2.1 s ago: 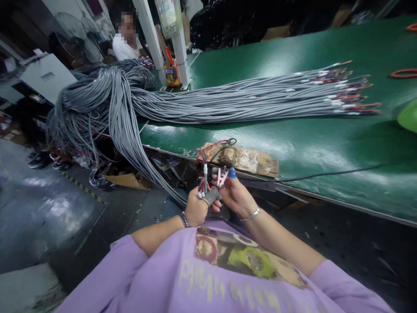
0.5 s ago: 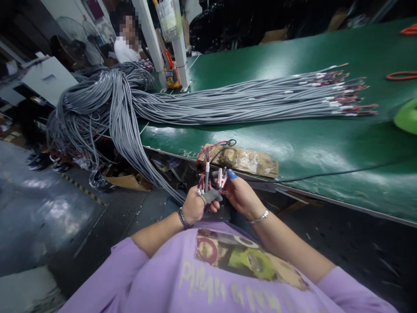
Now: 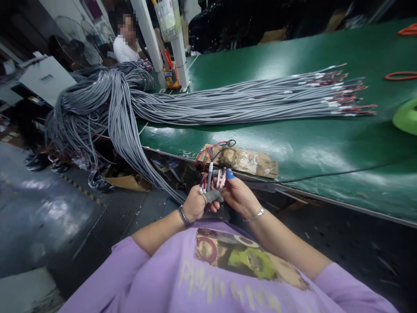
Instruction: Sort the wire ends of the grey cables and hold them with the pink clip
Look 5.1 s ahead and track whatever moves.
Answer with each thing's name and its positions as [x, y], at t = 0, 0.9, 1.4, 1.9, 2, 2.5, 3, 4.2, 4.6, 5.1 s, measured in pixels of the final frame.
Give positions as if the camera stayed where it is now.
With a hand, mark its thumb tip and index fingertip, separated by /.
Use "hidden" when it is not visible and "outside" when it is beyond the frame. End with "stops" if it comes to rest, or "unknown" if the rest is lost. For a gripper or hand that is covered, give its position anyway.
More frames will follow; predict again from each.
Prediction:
left hand: [224, 190]/[218, 198] [218, 195]/[212, 199] [225, 192]/[216, 195] [223, 195]/[217, 197] [224, 195]/[217, 197] [224, 202]/[214, 203] [219, 197]/[214, 203] [224, 192]/[218, 197] [221, 191]/[216, 195] [223, 194]/[217, 197]

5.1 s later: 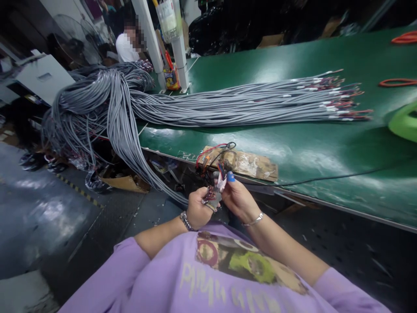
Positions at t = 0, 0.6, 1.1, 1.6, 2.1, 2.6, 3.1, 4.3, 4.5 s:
bunch of grey cables with coloured wire ends: [210, 194] [198, 193] [220, 213] [210, 214] [201, 198] stops
left hand: [223, 196]/[217, 200] [213, 194]/[216, 202] [227, 223]/[228, 223] [219, 223]/[221, 221] [217, 208]/[216, 198] [216, 197]/[215, 206] [218, 202]/[211, 214] [221, 202]/[211, 208] [220, 200]/[212, 209]
right hand: [226, 171]/[215, 179] [227, 185]/[222, 192] [229, 210]/[226, 208] [225, 211]/[218, 211] [209, 211]/[213, 216] [212, 209]/[217, 215] [209, 199]/[213, 201] [212, 195]/[214, 200] [212, 195]/[216, 200]

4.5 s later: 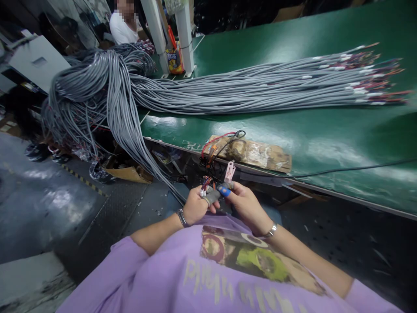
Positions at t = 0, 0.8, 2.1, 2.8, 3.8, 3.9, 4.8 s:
left hand: [226, 191]/[216, 200] [226, 194]/[214, 201] [228, 193]/[213, 200] [238, 189]/[220, 197] [235, 186]/[221, 197] stops
right hand: [218, 186]/[221, 191] [221, 188]/[220, 181] [232, 170]/[226, 180] [230, 160]/[219, 170] [233, 162]/[218, 174] [233, 161]/[218, 173] [237, 164]/[225, 173]

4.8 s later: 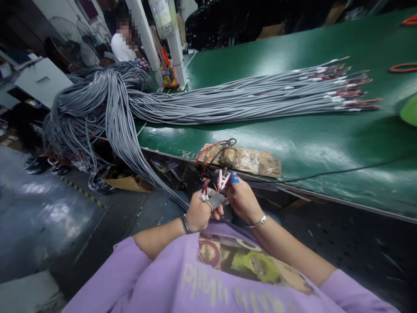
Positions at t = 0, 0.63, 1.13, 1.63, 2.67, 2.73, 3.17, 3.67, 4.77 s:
left hand: [228, 193]/[217, 205] [228, 193]/[217, 202] [222, 195]/[215, 205] [224, 193]/[216, 201] [222, 201]/[214, 208] [221, 201]/[214, 208] [225, 192]/[219, 202] [228, 193]/[218, 202] [216, 194]/[210, 202]
right hand: [230, 171]/[220, 180] [228, 170]/[217, 177] [227, 172]/[217, 177] [227, 172]/[213, 182] [221, 187]/[225, 193] [225, 183]/[229, 190] [230, 171]/[222, 184] unknown

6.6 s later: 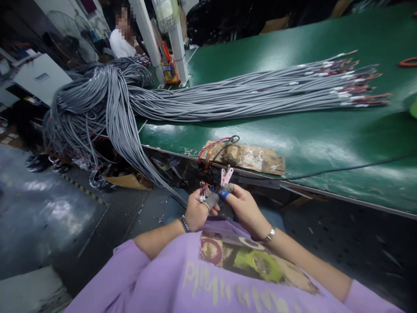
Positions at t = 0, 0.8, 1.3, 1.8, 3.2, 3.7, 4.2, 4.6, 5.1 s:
left hand: [223, 195]/[213, 200] [229, 190]/[218, 198] [227, 194]/[216, 201] [225, 187]/[216, 196] [223, 195]/[214, 200] [226, 189]/[216, 196] [228, 190]/[218, 196] [225, 197]/[215, 200] [223, 194]/[215, 201]
right hand: [217, 189]/[223, 196] [229, 168]/[219, 182] [233, 165]/[222, 174] [229, 168]/[218, 179] [218, 186]/[224, 194] [229, 174]/[225, 185] unknown

